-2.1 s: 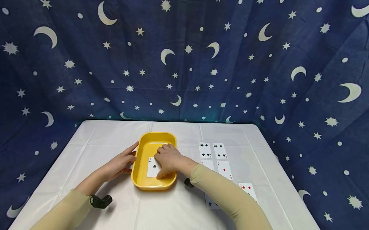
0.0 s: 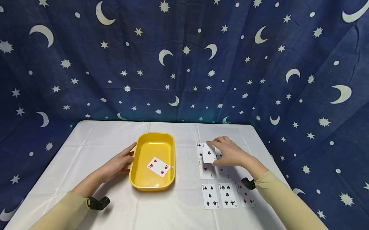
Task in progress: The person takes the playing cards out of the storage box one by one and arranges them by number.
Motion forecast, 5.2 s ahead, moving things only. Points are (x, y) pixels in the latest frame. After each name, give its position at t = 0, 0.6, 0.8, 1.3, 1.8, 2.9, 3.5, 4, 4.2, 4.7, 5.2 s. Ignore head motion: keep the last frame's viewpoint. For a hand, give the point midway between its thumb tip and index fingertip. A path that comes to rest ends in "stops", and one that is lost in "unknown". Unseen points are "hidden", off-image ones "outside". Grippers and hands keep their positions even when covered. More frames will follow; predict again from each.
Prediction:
ace of clubs playing card: (209, 153) (232, 161) (236, 164) (237, 167) stops
right hand: (211, 154) (234, 162) (239, 165) (240, 169) (239, 170) (235, 161) (204, 149) (173, 149) (164, 155) (158, 165) (159, 167)

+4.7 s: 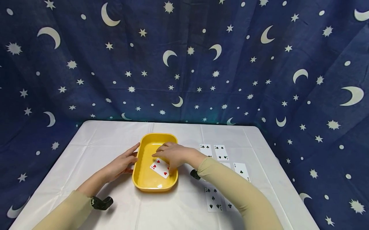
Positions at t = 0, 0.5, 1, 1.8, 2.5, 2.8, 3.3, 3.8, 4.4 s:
four of hearts playing card: (161, 168) (161, 168) (158, 169) (159, 170) (159, 171) (159, 172) (159, 174) (159, 176) (158, 173)
right hand: (161, 166) (162, 168) (159, 171) (161, 171) (161, 172) (162, 173) (162, 174) (162, 176) (160, 174)

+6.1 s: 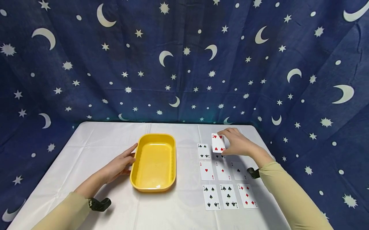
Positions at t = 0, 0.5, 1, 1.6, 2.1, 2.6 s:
four of hearts playing card: (218, 142) (230, 143) (233, 148) (232, 149) stops
right hand: (221, 144) (234, 145) (236, 149) (236, 151) stops

